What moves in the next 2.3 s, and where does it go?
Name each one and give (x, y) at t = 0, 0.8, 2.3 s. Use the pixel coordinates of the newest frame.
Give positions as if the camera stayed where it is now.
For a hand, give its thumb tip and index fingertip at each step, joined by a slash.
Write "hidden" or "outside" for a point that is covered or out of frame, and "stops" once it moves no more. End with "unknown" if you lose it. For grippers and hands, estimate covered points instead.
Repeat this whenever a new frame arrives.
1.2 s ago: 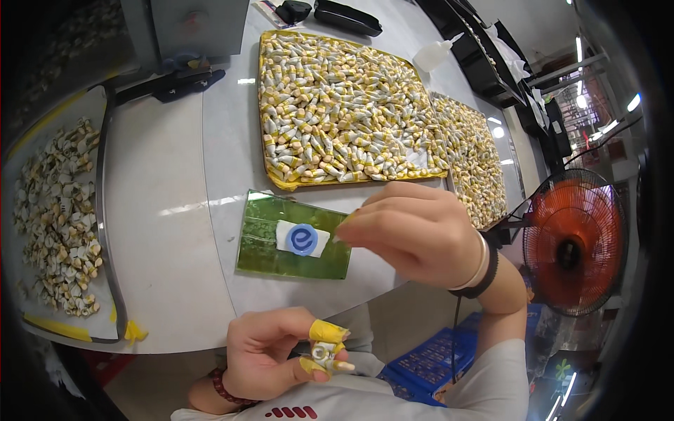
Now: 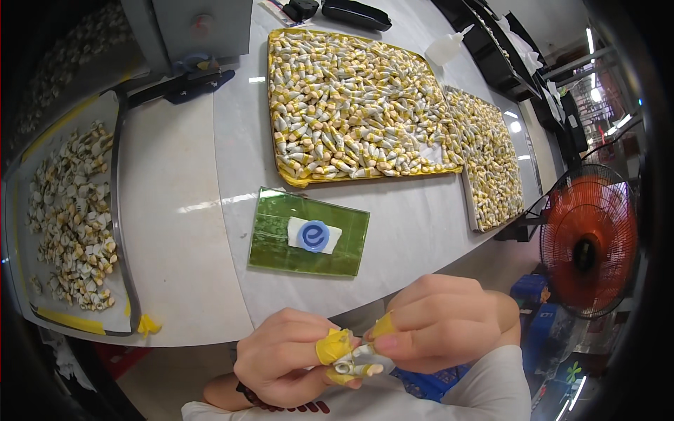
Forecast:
small white and yellow wrapped cone piece: (356, 364) (369, 368) (381, 378)
left hand: (357, 364)/(343, 342) (370, 368)/(359, 353) (378, 387)/(380, 358)

